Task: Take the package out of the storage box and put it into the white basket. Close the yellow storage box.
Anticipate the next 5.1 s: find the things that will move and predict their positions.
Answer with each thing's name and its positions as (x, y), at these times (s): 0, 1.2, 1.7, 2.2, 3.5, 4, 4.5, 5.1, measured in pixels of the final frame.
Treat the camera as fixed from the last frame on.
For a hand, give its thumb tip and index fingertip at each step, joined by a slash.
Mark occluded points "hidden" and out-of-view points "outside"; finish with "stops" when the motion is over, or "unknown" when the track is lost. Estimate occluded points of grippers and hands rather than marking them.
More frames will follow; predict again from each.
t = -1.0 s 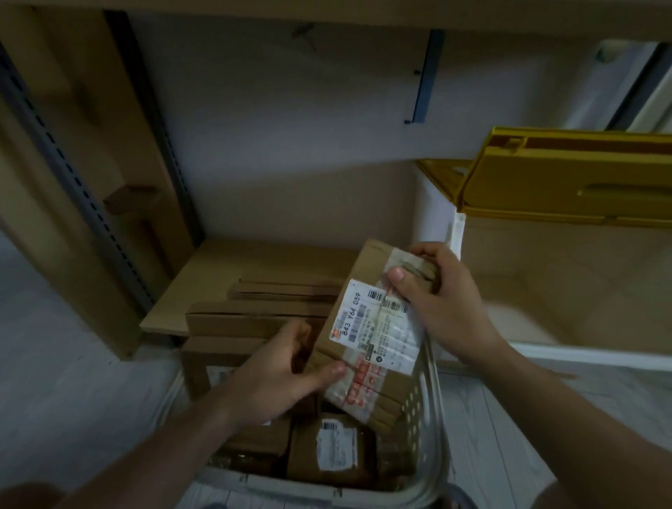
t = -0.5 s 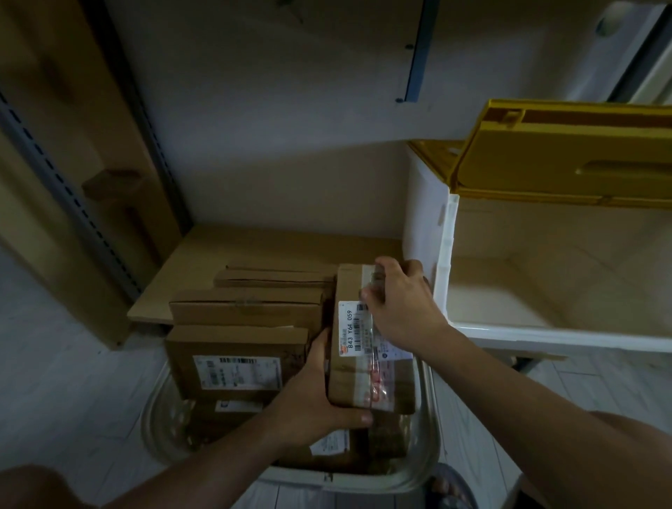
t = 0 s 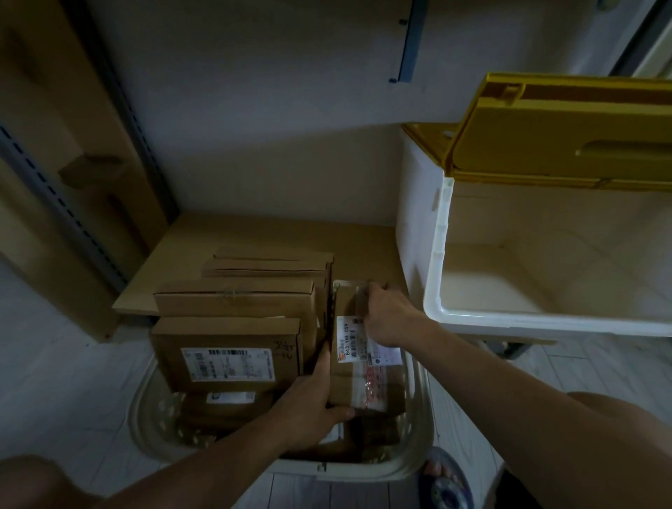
yellow folding storage box lid: (575, 133) (575, 133) (575, 133) (575, 133) (575, 133) outside outside outside
left hand: (358, 410)/(337, 328) (312, 313)/(322, 267) (301, 248)/(285, 185) (415, 189)/(413, 143) (488, 151)/(472, 135) (473, 131)/(466, 132) (446, 142)/(467, 155) (434, 231)/(438, 230)
right hand: (366, 321)/(367, 297) (351, 303)/(351, 243) (359, 284)/(377, 198) (450, 261)/(481, 176) (581, 234)/(614, 159) (568, 217)/(605, 144) (629, 214)/(633, 159) (639, 239)/(650, 182)

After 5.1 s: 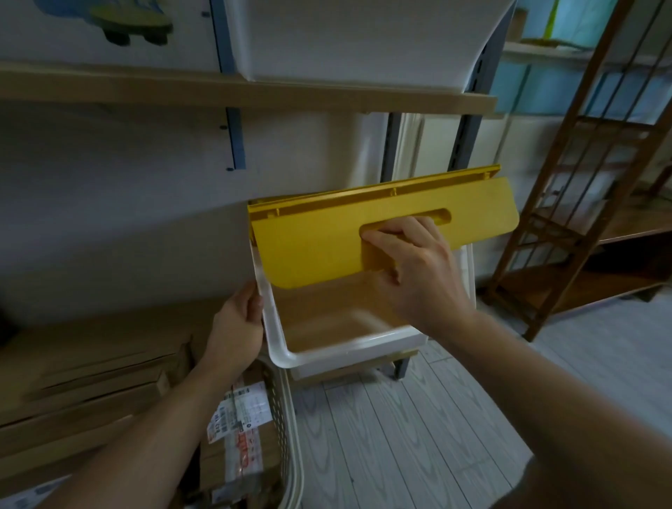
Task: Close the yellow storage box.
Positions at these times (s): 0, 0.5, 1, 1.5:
yellow folding storage box lid: (386, 222) (392, 261) (369, 288) (365, 286)
left hand: (259, 292)/(267, 288) (262, 298)/(278, 288) (258, 294)/(276, 283) (261, 288)/(282, 288)
right hand: (379, 267)/(368, 231) (387, 315)/(371, 278) (386, 360)/(356, 329) (364, 363)/(351, 328)

